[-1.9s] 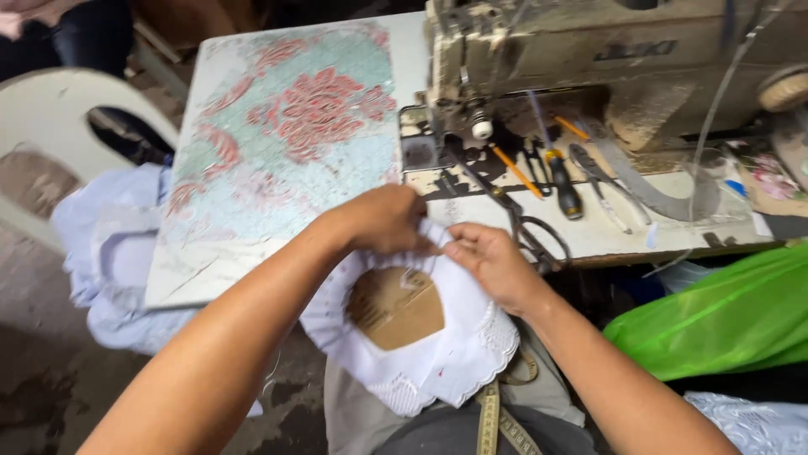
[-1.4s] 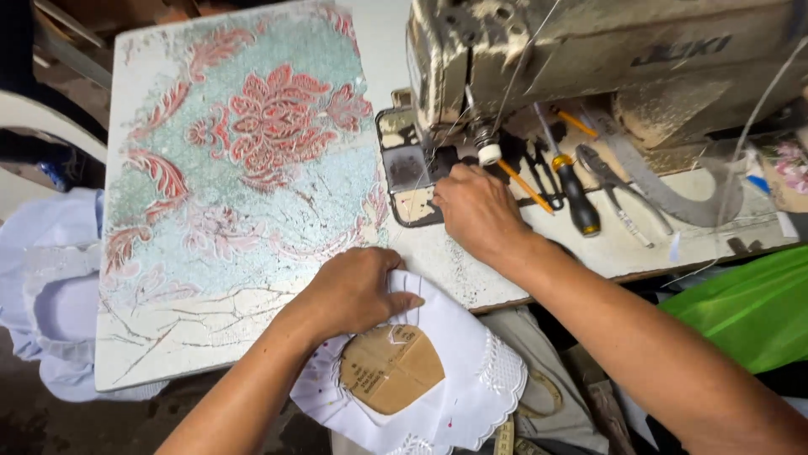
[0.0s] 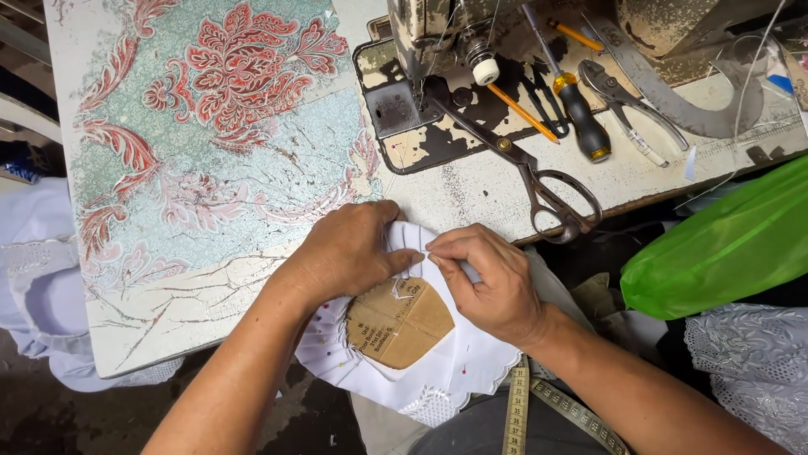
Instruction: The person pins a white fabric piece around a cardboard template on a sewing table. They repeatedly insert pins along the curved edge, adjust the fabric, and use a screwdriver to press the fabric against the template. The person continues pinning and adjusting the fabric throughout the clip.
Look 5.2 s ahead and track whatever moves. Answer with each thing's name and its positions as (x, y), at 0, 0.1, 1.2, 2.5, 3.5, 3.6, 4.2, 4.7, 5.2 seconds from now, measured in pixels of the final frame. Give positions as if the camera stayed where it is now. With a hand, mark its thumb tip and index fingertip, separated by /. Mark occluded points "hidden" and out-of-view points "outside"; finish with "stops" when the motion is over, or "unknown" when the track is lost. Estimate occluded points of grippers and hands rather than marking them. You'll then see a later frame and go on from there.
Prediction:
white embroidered fabric pinned around cardboard template: (407, 326) (406, 327) (398, 325) (407, 329) (412, 336) (413, 338) (411, 326) (418, 310) (420, 316)
left hand: (411, 256)/(397, 232) (411, 256)/(397, 232) (411, 259)/(404, 230) (408, 264)/(404, 234) (411, 266)/(405, 237) (412, 265)/(405, 236) (394, 246)/(401, 221) (418, 265)/(407, 240) (413, 265)/(409, 241)
right hand: (437, 250)/(434, 255) (437, 252)/(432, 257) (420, 252)/(423, 274) (433, 265)/(432, 270) (426, 260)/(427, 265) (421, 261)/(424, 264) (427, 253)/(417, 226) (436, 248)/(432, 214) (440, 259)/(426, 256)

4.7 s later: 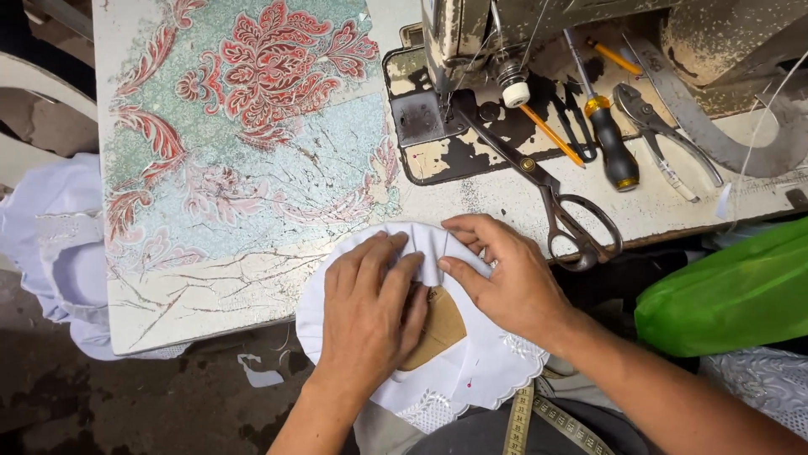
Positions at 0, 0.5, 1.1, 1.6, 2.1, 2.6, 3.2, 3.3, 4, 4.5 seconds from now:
white embroidered fabric pinned around cardboard template: (420, 326) (422, 332) (420, 337) (421, 346) (419, 342) (425, 341) (425, 331) (425, 326) (422, 316) (421, 315)
left hand: (424, 282)/(415, 256) (420, 280)/(418, 257) (416, 277)/(417, 254) (412, 284)/(413, 256) (416, 273)/(409, 254) (411, 259)/(406, 251) (397, 251)/(398, 251) (392, 248)/(399, 250) (401, 249)/(401, 246) (407, 259)/(401, 243)
right hand: (444, 264)/(444, 229) (448, 277)/(433, 272) (429, 285)/(432, 270) (427, 284)/(431, 272) (425, 279)/(432, 273) (440, 237)/(427, 237) (421, 238)/(411, 236) (421, 238)/(411, 236) (411, 232)/(441, 238) (415, 236)/(440, 237)

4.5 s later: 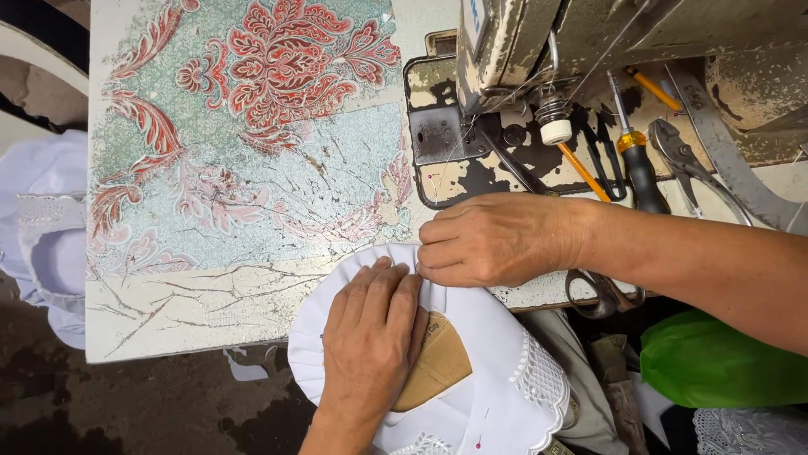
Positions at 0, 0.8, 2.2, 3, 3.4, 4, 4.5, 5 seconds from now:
white embroidered fabric pinned around cardboard template: (429, 359) (431, 358) (428, 355) (419, 358) (427, 364) (477, 386) (476, 407) (472, 404)
left hand: (419, 294)/(413, 274) (418, 300)/(415, 293) (425, 331)/(414, 307) (426, 292)/(417, 279) (430, 299)/(418, 285) (469, 321)/(442, 305) (470, 332)/(443, 336) (457, 357)/(435, 328)
right hand: (431, 270)/(457, 272) (431, 286)/(455, 282) (455, 312)/(422, 291) (473, 338)/(428, 317) (467, 310)/(468, 268) (469, 331)/(465, 298) (461, 345)/(477, 326) (463, 339)/(482, 323)

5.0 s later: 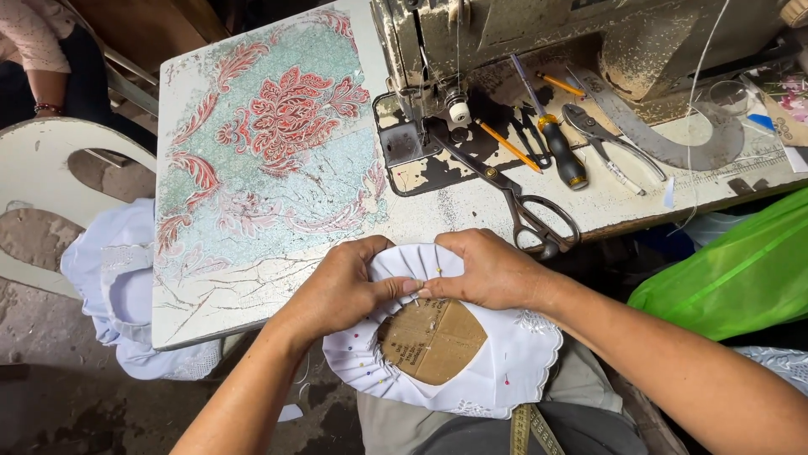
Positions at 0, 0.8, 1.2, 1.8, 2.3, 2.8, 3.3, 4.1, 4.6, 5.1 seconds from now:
white embroidered fabric pinned around cardboard template: (437, 335) (434, 323) (419, 322) (409, 333) (410, 342) (416, 346) (431, 337) (428, 320) (419, 331) (403, 326)
pink-headed pin: hidden hidden hidden hidden hidden hidden hidden (396, 175) (399, 202) (409, 267)
left hand: (415, 291)/(400, 278) (420, 272)/(413, 269) (411, 270)/(408, 268) (398, 283)/(384, 289) (400, 282)/(379, 304) (399, 295)/(375, 292) (401, 294)/(375, 300) (401, 290)/(384, 278) (401, 288)/(388, 278) (392, 282)/(376, 268)
right hand: (426, 286)/(441, 275) (435, 277)/(427, 268) (449, 270)/(449, 269) (394, 303)/(403, 302) (408, 306)/(417, 319) (415, 303)/(409, 311) (408, 303)/(412, 261) (401, 178)/(406, 188) (416, 212)/(410, 210) (421, 269)/(415, 278)

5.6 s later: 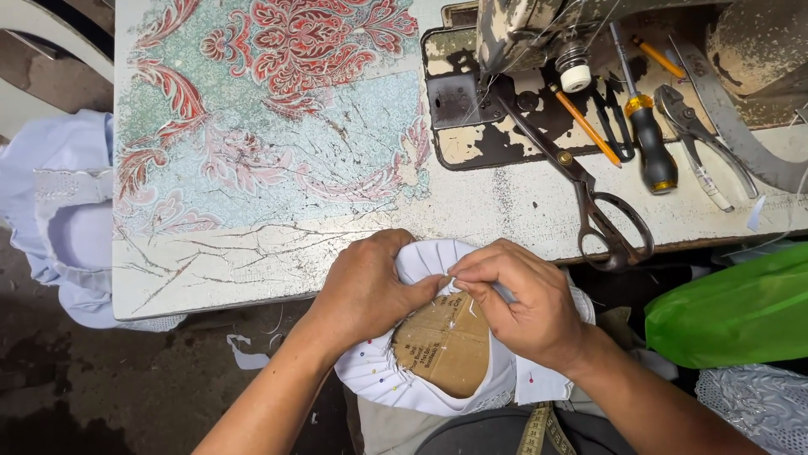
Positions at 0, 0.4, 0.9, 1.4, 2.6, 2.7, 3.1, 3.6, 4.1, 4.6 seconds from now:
left hand: (436, 281)/(414, 257) (433, 280)/(413, 256) (433, 274)/(410, 256) (432, 281)/(417, 266) (443, 284)/(423, 266) (423, 239)/(423, 262) (415, 229)/(422, 258) (411, 231)/(416, 260) (423, 228)/(413, 259) (419, 224)/(412, 257)
right hand: (458, 276)/(458, 280) (454, 276)/(455, 281) (447, 271)/(444, 283) (444, 275)/(447, 278) (441, 275)/(427, 236) (437, 283)/(426, 239) (439, 279)/(426, 237) (446, 267)/(433, 228) (435, 274)/(438, 281) (431, 266)/(436, 273)

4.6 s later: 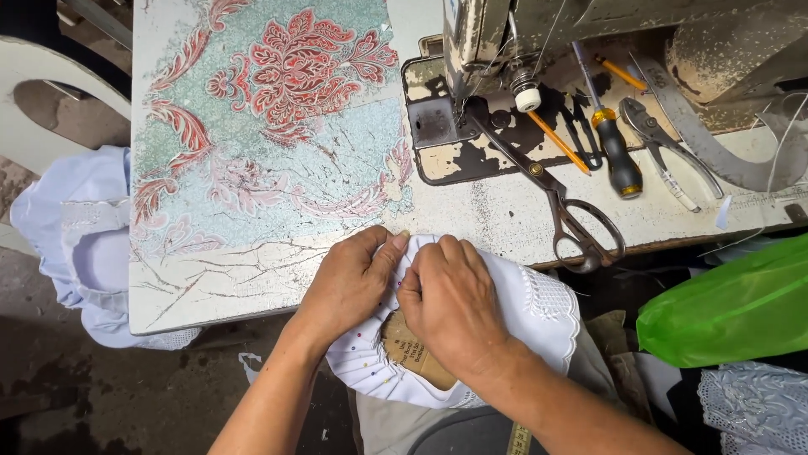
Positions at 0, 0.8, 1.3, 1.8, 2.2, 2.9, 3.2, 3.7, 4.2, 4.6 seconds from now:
white embroidered fabric pinned around cardboard template: (442, 326) (439, 329) (433, 333) (427, 334) (424, 333) (424, 316) stops
left hand: (401, 236)/(398, 267) (390, 243)/(384, 234) (395, 302)/(375, 241) (399, 298)/(376, 242) (398, 291)/(370, 247) (385, 288)/(371, 260) (379, 289)/(374, 273) (376, 286)/(373, 271) (375, 276)/(370, 268) (378, 282)/(374, 271)
right hand: (416, 274)/(420, 281) (500, 220)/(497, 217) (413, 292)/(419, 290) (405, 295)/(418, 293) (397, 285)/(421, 293) (374, 253)/(379, 258) (382, 250)/(384, 264) (386, 247)/(397, 257) (388, 246)/(381, 263) (376, 256)/(397, 257)

